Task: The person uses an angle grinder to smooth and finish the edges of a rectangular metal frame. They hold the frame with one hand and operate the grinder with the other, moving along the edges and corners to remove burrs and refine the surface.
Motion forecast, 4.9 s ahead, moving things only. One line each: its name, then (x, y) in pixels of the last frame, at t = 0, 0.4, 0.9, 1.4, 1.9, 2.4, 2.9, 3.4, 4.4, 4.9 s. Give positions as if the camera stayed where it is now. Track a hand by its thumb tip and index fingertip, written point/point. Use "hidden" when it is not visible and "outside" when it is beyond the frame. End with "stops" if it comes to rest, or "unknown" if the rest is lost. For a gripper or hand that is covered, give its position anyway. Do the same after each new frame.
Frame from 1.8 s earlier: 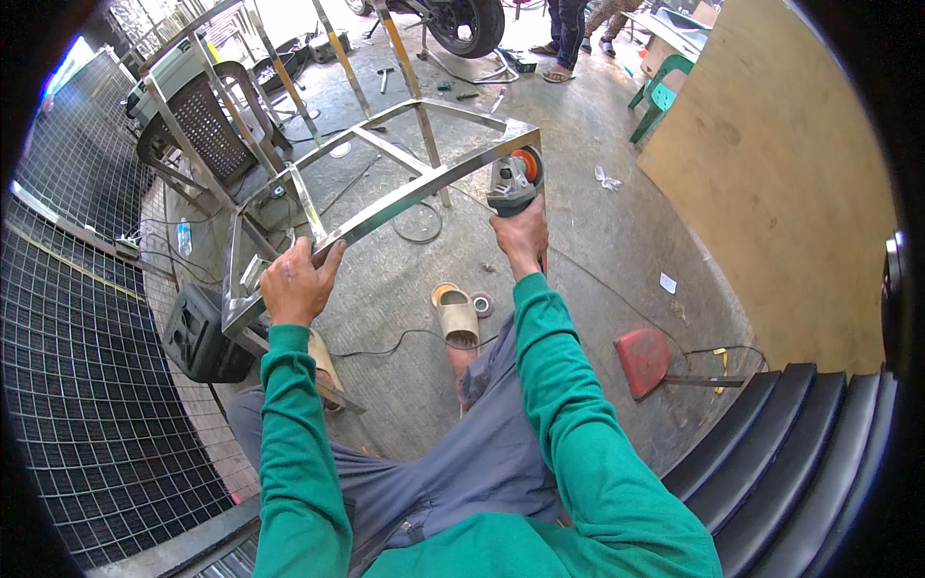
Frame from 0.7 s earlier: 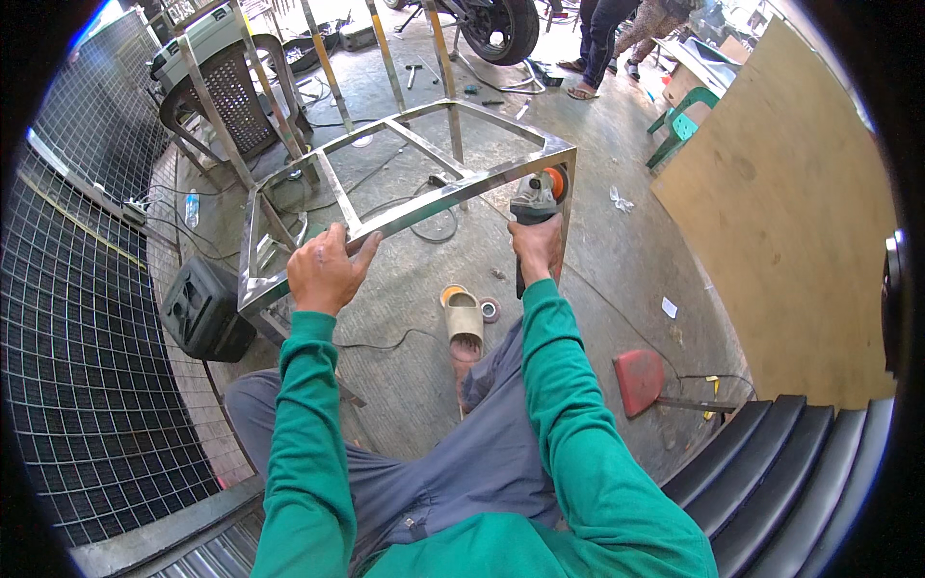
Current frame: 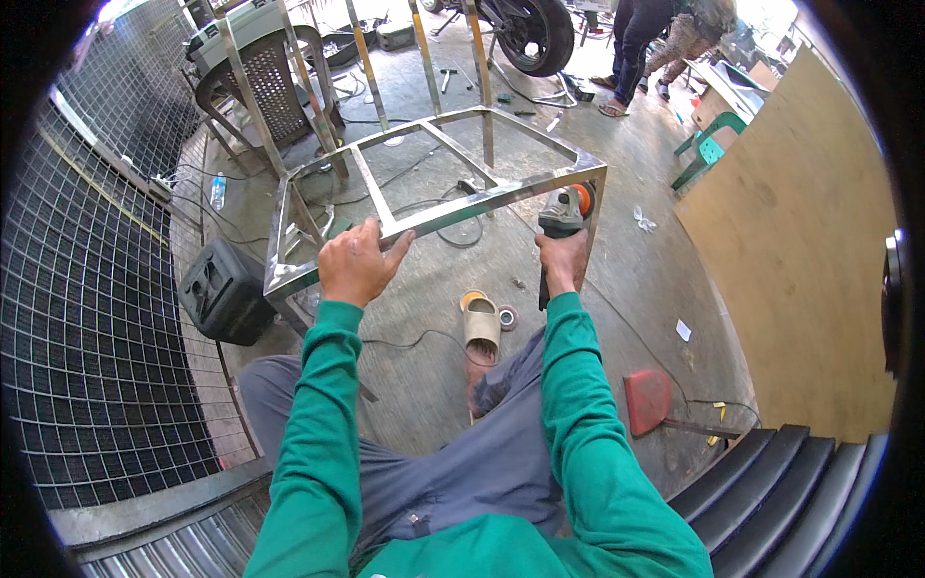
angle grinder with orange disc: (561, 225) (576, 250) (598, 277) (494, 310) (486, 304) (484, 276) (483, 234) (476, 217) (475, 210) (477, 205)
stainless steel chair frame: (408, 163) (411, 162) (407, 173) (419, 189) (409, 217) (408, 232) (393, 239) (378, 219) (377, 206) (371, 207)
left hand: (411, 235)/(373, 246) (410, 231)/(372, 244) (412, 255)/(378, 255) (383, 294)/(376, 288) (352, 344)/(344, 338) (350, 376)/(333, 371) (334, 380)/(319, 365) (299, 421)/(301, 411) (302, 408)/(300, 415) (296, 415)/(293, 415)
right hand: (540, 238)/(574, 232) (559, 245)/(575, 240) (589, 264)/(590, 265) (477, 311)/(481, 311) (474, 283)/(472, 284) (467, 265)/(472, 280) (482, 216)/(482, 219) (466, 206)/(467, 207) (462, 200)/(459, 201) (464, 196)/(460, 196)

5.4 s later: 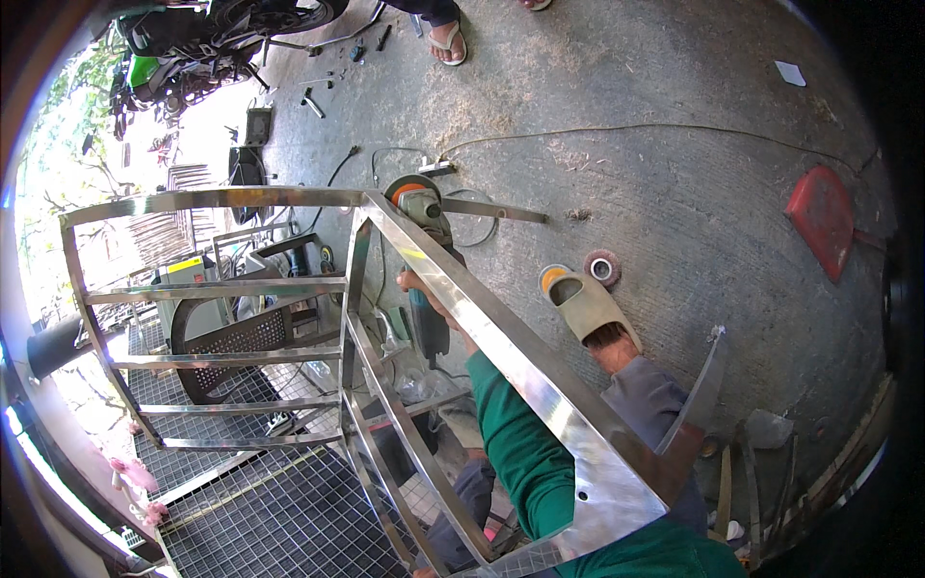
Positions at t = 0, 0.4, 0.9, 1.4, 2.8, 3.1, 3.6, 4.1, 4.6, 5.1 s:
angle grinder with orange disc: (428, 257) (427, 258) (426, 259) (425, 259) (431, 246) (430, 248) (431, 248) (426, 259) (425, 282) (426, 289)
right hand: (400, 284)/(405, 268) (399, 287)/(405, 271) (401, 284)/(408, 262) (398, 283)/(405, 259) (403, 264)/(409, 235) (405, 265)/(412, 234) (409, 269)/(416, 234) (405, 285)/(412, 246) (407, 303)/(409, 263) (410, 307)/(411, 285)

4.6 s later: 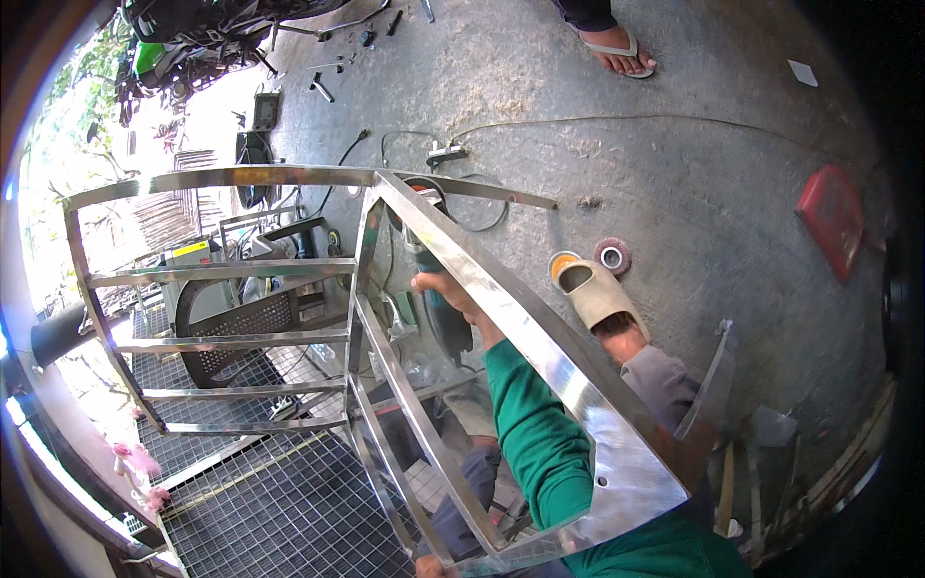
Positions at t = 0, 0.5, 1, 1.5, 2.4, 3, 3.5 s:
angle grinder with orange disc: (435, 264) (437, 272) (451, 250) (447, 241) stops
right hand: (417, 285)/(419, 245) (420, 289)/(421, 267) (428, 264)/(433, 257) (421, 246)/(426, 233) (425, 254)/(426, 233) (422, 254)/(422, 240) (418, 254)/(420, 236)

